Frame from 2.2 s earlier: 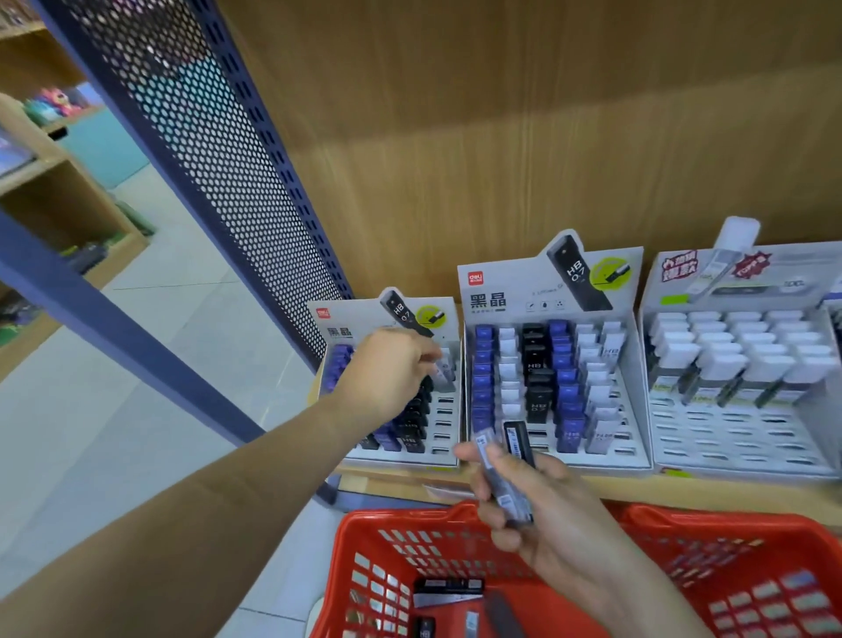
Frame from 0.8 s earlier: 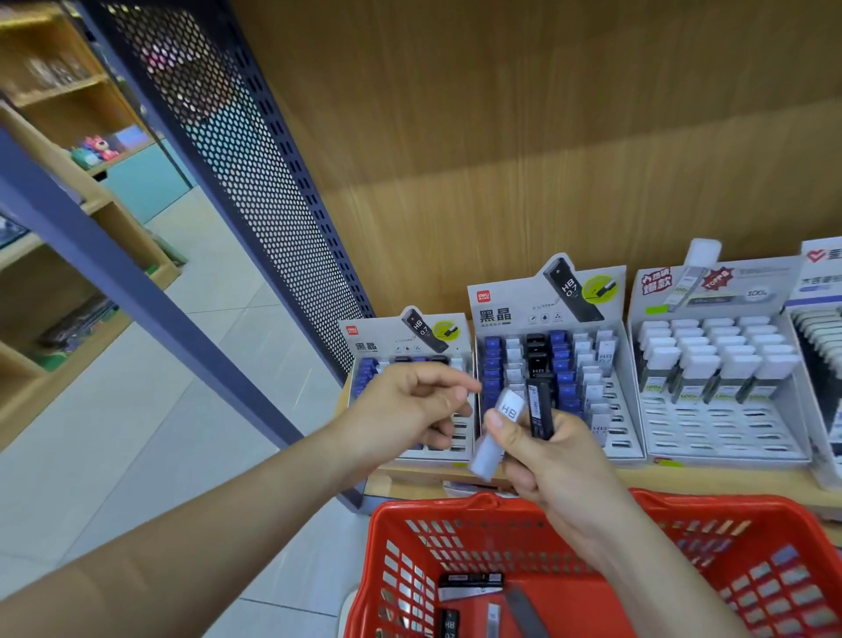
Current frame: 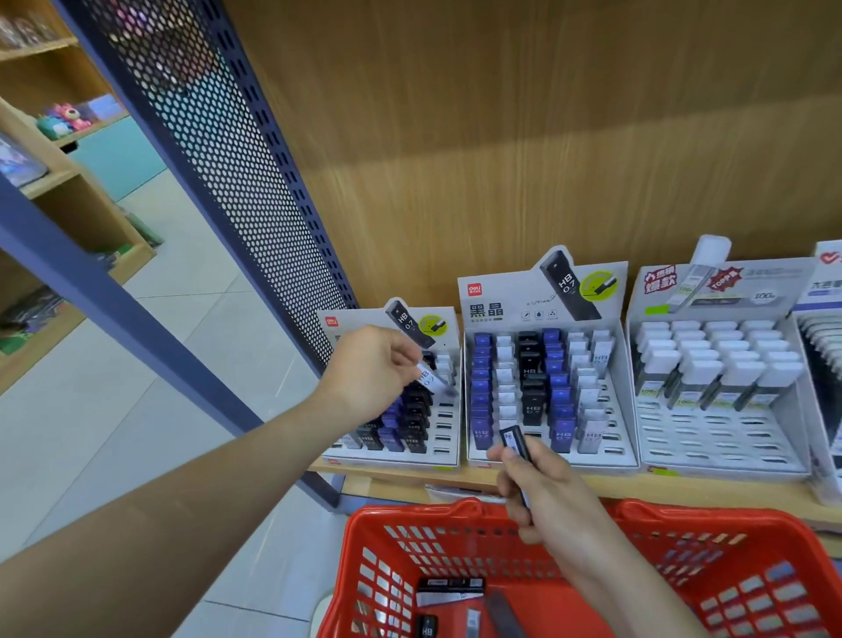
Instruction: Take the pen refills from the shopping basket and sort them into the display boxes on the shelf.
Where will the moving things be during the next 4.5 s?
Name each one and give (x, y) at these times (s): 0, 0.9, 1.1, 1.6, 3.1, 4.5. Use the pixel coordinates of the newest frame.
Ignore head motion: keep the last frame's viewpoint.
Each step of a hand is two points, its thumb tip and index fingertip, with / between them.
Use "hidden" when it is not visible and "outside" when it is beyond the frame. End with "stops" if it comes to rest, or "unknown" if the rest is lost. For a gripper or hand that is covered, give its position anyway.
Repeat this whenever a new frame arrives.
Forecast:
small black refill case: (520, 460) (512, 465) (520, 438) (465, 444) (440, 441) (437, 442)
left hand: (416, 368)/(419, 360) (433, 374)/(447, 376) (442, 371)/(447, 380) (448, 422)/(450, 409) (428, 426)/(437, 430) outside/(432, 635)
right hand: (499, 448)/(485, 447) (488, 467)/(494, 458) (505, 446)/(497, 447) (463, 446)/(446, 447) (463, 506)/(446, 443) outside

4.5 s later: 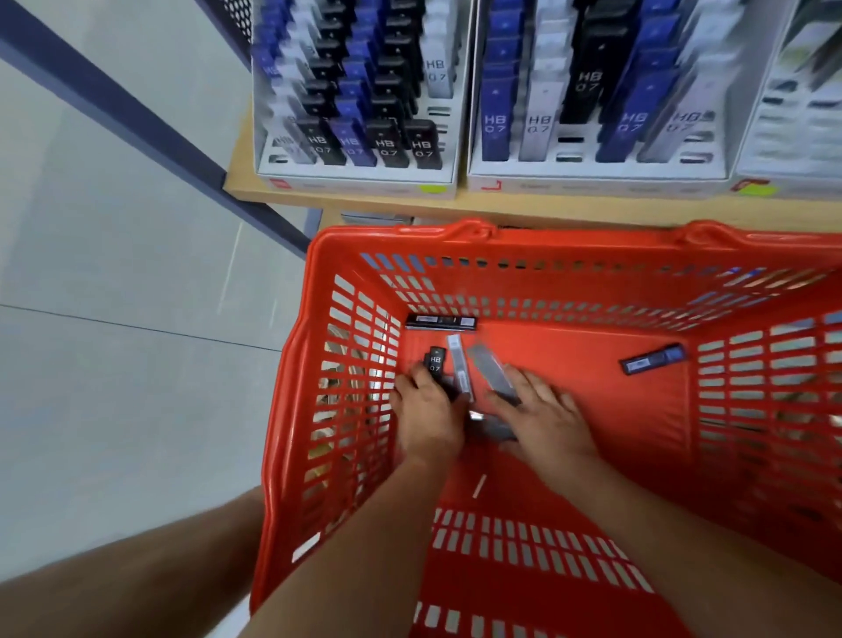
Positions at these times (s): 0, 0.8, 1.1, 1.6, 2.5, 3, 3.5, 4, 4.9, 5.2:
small black HB refill case: (438, 368) (469, 358) (482, 362) (523, 312) (619, 254) (499, 162) outside (425, 97) (425, 125) (429, 109)
small black HB refill case: hidden hidden hidden (540, 325) (733, 298) (616, 217) (567, 175) (571, 195) (559, 197) (563, 179)
long translucent white HB refill case: hidden hidden hidden (586, 339) (806, 333) (662, 225) (601, 180) (607, 204) (604, 209) (619, 203)
wide 100-lead refill case with white cap: (492, 374) (564, 399) (563, 395) (624, 363) hidden (755, 214) (659, 128) (644, 174) (656, 183) (683, 169)
wide 100-lead refill case with white cap: (491, 426) (543, 410) (566, 403) (625, 341) outside (715, 203) (656, 146) (646, 183) (652, 193) (672, 183)
left hand: (462, 392)/(415, 367) (486, 357)/(461, 367) (501, 364)/(495, 383) (561, 307)/(545, 314) (619, 323)/(572, 438) (524, 142)/(523, 140) outside (423, 77)/(429, 52) (420, 98)/(433, 99) (443, 58)/(454, 71)
right hand: (516, 484)/(498, 419) (548, 417)/(563, 404) (534, 386)/(536, 392) (555, 307)/(541, 304) (671, 187)/(653, 212) (574, 129)/(566, 152) (549, 80)/(544, 111) (553, 146)/(551, 163) (548, 143)/(536, 155) (566, 136)/(567, 113)

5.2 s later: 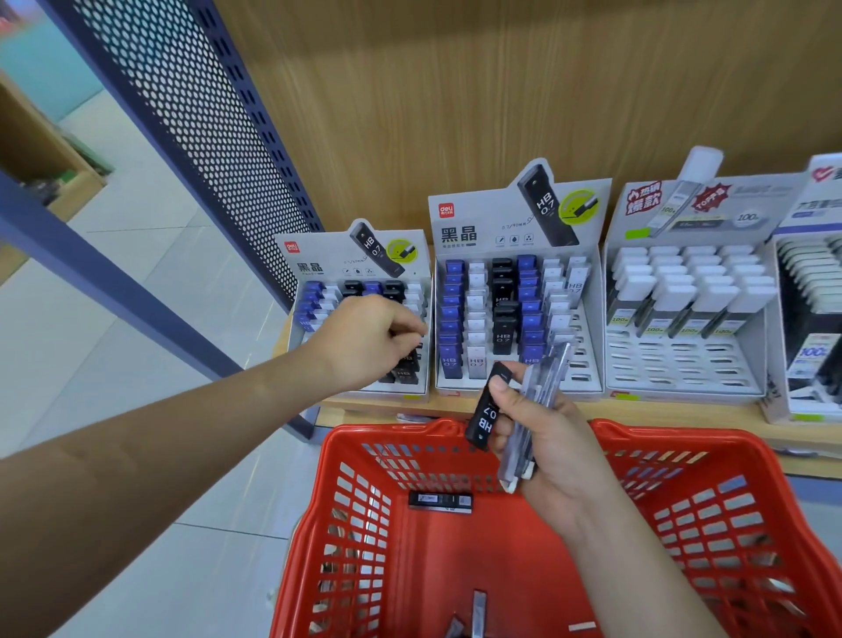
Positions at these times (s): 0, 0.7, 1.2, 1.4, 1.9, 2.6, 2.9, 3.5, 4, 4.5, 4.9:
small black HB refill case: (488, 406) (402, 308) (405, 345) (406, 344) hidden hidden hidden hidden hidden hidden hidden
long translucent white HB refill case: (522, 421) (522, 418) (511, 411) (507, 412) (509, 403) (513, 352) (573, 280) (583, 286) (584, 296) (583, 291) (582, 287)
wide 100-lead refill case with white cap: (537, 416) (540, 417) (530, 423) (527, 427) (541, 429) (627, 446) (679, 414) (681, 394) (685, 403) (679, 360) (697, 354)
wide 100-lead refill case with white cap: (549, 410) (562, 411) (560, 415) (557, 419) (568, 413) (657, 433) (730, 416) (746, 401) (749, 406) (769, 408) (789, 415)
left hand: (415, 332)/(422, 334) (383, 286)/(397, 278) (402, 330)/(408, 321) (405, 327)/(415, 322) (423, 320)/(442, 323) (483, 336)/(485, 319) (545, 251)/(567, 244) (583, 264)/(585, 249) (591, 270)/(588, 271) (647, 276)/(649, 294) (683, 345)/(693, 342)
right hand: (484, 386)/(486, 367) (516, 394)/(499, 365) (505, 394)/(488, 366) (499, 398)/(484, 364) (505, 387)/(491, 368) (588, 393)/(571, 394) (689, 384)/(653, 347) (711, 349)/(675, 327) (699, 365)/(669, 339) (714, 359)/(735, 365) (726, 362)/(737, 358)

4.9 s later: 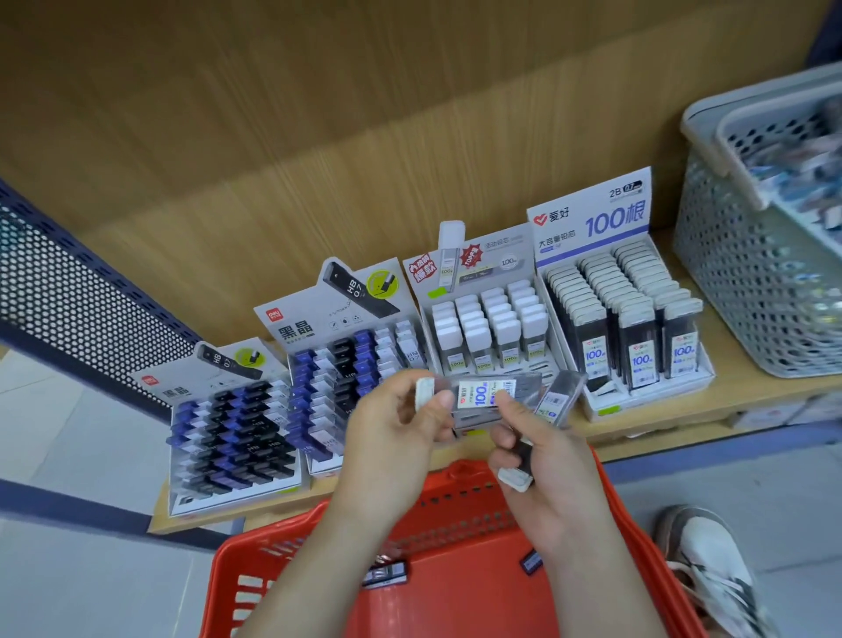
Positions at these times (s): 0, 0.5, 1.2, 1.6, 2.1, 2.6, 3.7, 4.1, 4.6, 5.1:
wide 100-lead refill case with white cap: (479, 392) (622, 349) (647, 356) (652, 354) (644, 354) (628, 352) (678, 340) (678, 340) hidden hidden
wide 100-lead refill case with white cap: (542, 429) (695, 456) (685, 451) (673, 448) (655, 437) (632, 419) (591, 344) (602, 365) stops
left hand: (448, 394)/(454, 389) (580, 333)/(592, 325) (617, 334)/(596, 336) (617, 333)/(596, 348) (613, 334)/(592, 348) (613, 327)/(598, 306) (557, 327)/(588, 304) (591, 337)/(607, 316) (606, 336)/(622, 316) (576, 349)/(584, 331)
right hand: (488, 397)/(500, 389) (699, 434)/(695, 412) (694, 433)/(685, 406) (682, 430)/(680, 404) (653, 416)/(648, 401) (630, 405)/(652, 395) (650, 409)/(668, 389) (641, 406)/(658, 390) (625, 424)/(635, 394) (625, 411)/(627, 387)

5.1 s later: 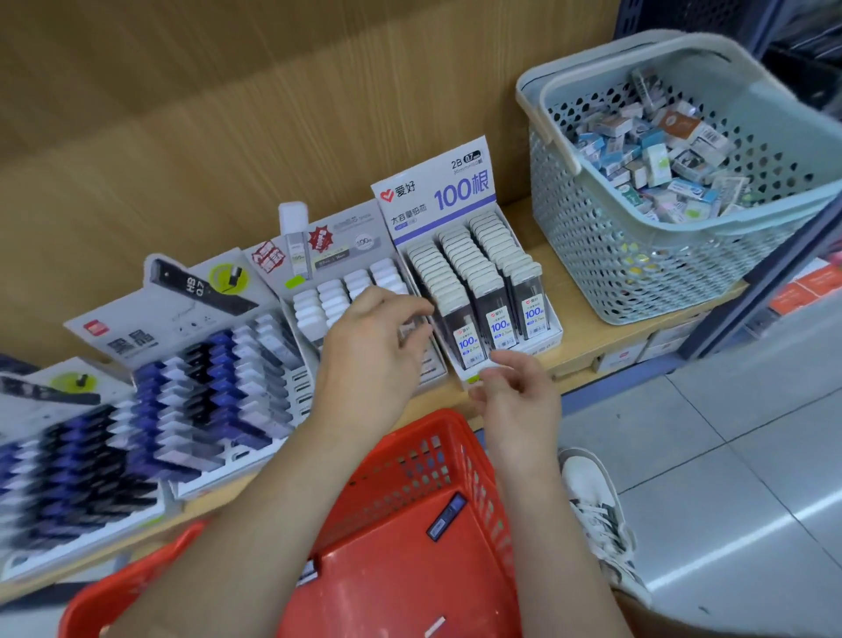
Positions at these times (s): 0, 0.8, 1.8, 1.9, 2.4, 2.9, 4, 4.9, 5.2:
long black HB refill case: hidden hidden (369, 613) (357, 615) (316, 586) hidden (36, 520) (85, 507) (87, 513)
long translucent white HB refill case: hidden outside (356, 621) (345, 623) (301, 587) (122, 618) (15, 547) (61, 541) (54, 546)
small white refill case: hidden outside outside outside (297, 607) (139, 634) (27, 562) (62, 537) (51, 546)
left hand: (428, 325)/(433, 306) outside outside outside/(302, 634) outside/(298, 621) (81, 633)/(91, 599) outside outside outside
right hand: (487, 377)/(483, 355) outside outside outside (281, 597)/(284, 600) outside (1, 576)/outside (29, 564)/(44, 538) (23, 575)/(49, 552)

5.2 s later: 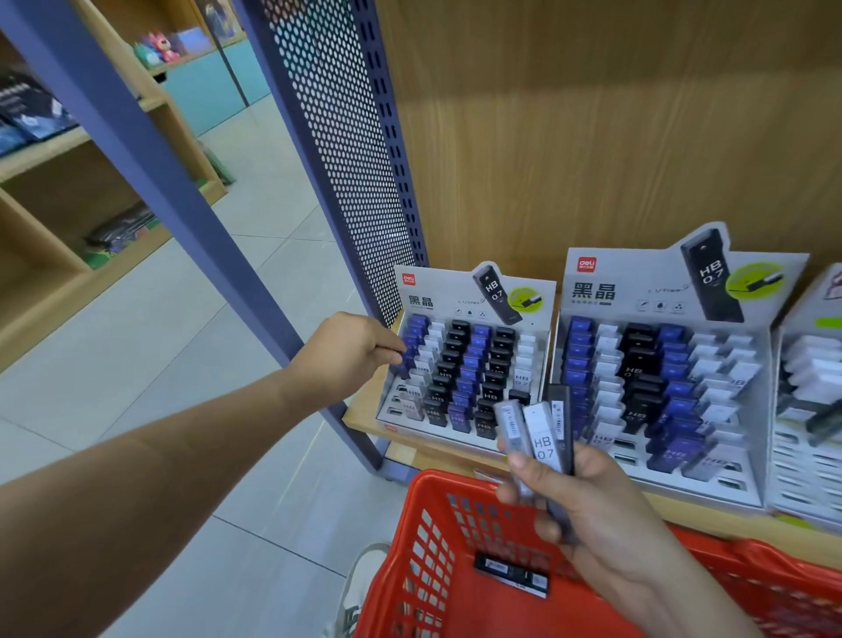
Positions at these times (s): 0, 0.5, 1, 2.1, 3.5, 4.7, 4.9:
long black HB refill case: (562, 441) (575, 425) (632, 383) (642, 431) (680, 434) outside outside
long translucent white HB refill case: (547, 458) (561, 444) (611, 398) (607, 433) (645, 435) (766, 382) (764, 394)
small white refill case: (516, 447) (499, 420) (532, 415) (422, 349) (528, 379) hidden hidden
left hand: (400, 350)/(403, 346) (389, 353)/(396, 358) (525, 438)/(516, 414) (419, 338)/(429, 331) (523, 378)/(524, 380) (774, 358)/(779, 340) (772, 370)/(780, 352)
right hand: (505, 462)/(495, 446) (509, 450)/(507, 438) (554, 383)/(549, 400) (600, 420)/(562, 421) (641, 424)/(594, 425) outside outside

